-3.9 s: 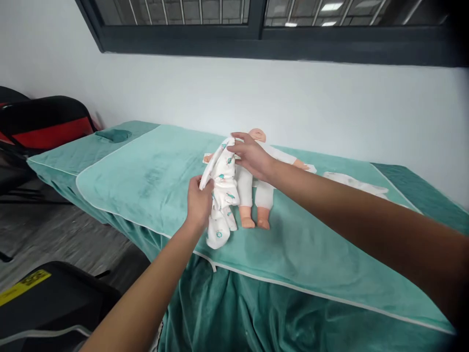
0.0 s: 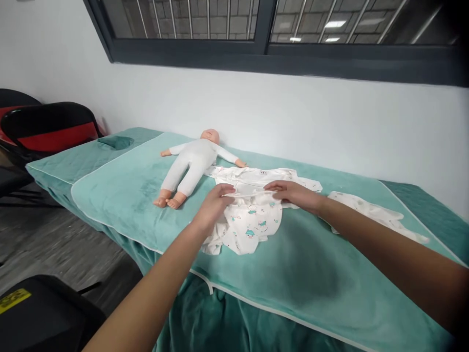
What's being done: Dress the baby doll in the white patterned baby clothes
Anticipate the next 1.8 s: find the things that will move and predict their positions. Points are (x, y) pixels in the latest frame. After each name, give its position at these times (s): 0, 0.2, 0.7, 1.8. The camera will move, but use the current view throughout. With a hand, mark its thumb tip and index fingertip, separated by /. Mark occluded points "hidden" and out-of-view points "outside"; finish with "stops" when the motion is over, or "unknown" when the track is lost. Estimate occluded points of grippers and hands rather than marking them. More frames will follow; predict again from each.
white baby pants with teal print: (245, 223) (250, 227) (253, 210) (272, 213)
white baby shirt with faint print: (260, 180) (261, 187) (279, 190) (288, 173)
left hand: (236, 200)/(236, 190) (255, 222)/(248, 202) (257, 195)/(253, 193) (282, 175)/(269, 153)
right hand: (273, 195)/(265, 190) (269, 177)/(272, 170) (274, 175)/(276, 173) (272, 192)/(270, 172)

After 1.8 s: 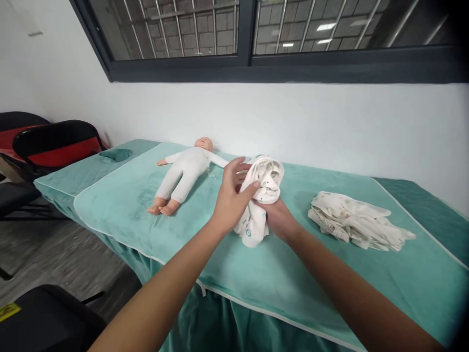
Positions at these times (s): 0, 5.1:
left hand: (257, 181)/(245, 162) (209, 281)/(214, 276)
right hand: (252, 197)/(253, 178) (273, 309)/(265, 301)

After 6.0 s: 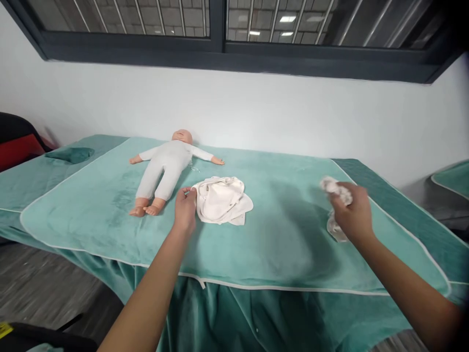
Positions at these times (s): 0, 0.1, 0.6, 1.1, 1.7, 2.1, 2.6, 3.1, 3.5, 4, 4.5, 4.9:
cream patterned baby wrap shirt: (221, 199) (221, 199) (231, 217) (242, 196) (245, 204) (239, 200) (240, 189) (239, 191) (239, 189) (241, 189) (243, 191) (245, 191)
cream patterned baby pants: (336, 203) (324, 208) (336, 218) stops
left hand: (196, 187)/(194, 189) (197, 180)/(194, 181) (250, 157)/(241, 158) (186, 176)/(197, 160) (196, 171)/(195, 167) (217, 191)/(223, 188) (224, 176)/(223, 173) (231, 176)/(223, 171) (229, 185)/(221, 178) (229, 188)/(224, 180) stops
right hand: (331, 196)/(332, 186) (322, 211)/(319, 203) (258, 193)/(250, 166) (286, 168)/(268, 163) (293, 173)/(285, 174) (249, 186)/(246, 184) (254, 178)/(247, 166) (247, 177)/(243, 172) (251, 199)/(251, 189) (272, 209)/(266, 209) (297, 184)/(298, 185) (299, 179)/(301, 177)

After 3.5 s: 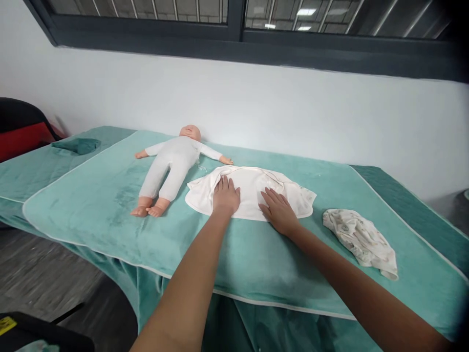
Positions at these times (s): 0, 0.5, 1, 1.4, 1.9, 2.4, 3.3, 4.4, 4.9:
right hand: (262, 205)/(262, 193) (285, 218)/(278, 218) (313, 192)/(315, 193) (317, 186)/(319, 184) (328, 177)/(329, 174) (315, 178)/(318, 171) (307, 178)/(302, 170) (308, 176)/(313, 165) (315, 174)/(317, 162)

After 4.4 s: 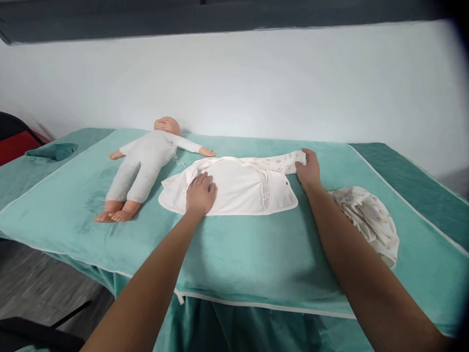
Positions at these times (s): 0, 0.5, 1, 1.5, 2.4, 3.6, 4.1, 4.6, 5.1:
cream patterned baby wrap shirt: (234, 186) (235, 187) (235, 186) (235, 187) (234, 186) (230, 192) (223, 191) (225, 190) (234, 189)
left hand: (213, 184)/(213, 178) (213, 184)/(213, 178) (213, 185)/(213, 178) (213, 185)/(213, 178) (212, 185)/(214, 178) (206, 187)/(209, 180) (170, 203)/(157, 199) (197, 204)/(205, 194) (181, 197)/(173, 187)
right hand: (296, 163)/(301, 150) (303, 160)/(306, 146) (298, 163)/(291, 155) (278, 168)/(276, 166) (295, 162)/(301, 160) (233, 168)/(232, 165) (203, 169)/(205, 163) (206, 164)/(208, 163) (197, 177)/(209, 165)

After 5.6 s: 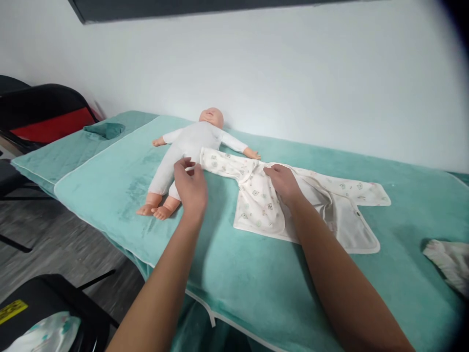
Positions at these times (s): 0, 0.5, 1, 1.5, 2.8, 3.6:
cream patterned baby wrap shirt: (297, 203) (299, 203) (303, 204) (294, 205) (286, 205) (280, 203)
left hand: (200, 168)/(194, 160) (262, 230)/(260, 219) (246, 217)/(239, 206) (206, 209)/(205, 213) (239, 217)/(242, 219) (254, 224)/(252, 232)
right hand: (265, 170)/(273, 177) (259, 165)/(257, 165) (248, 172)/(244, 164) (252, 172)/(247, 168) (259, 163)/(259, 156) (326, 253)/(316, 240)

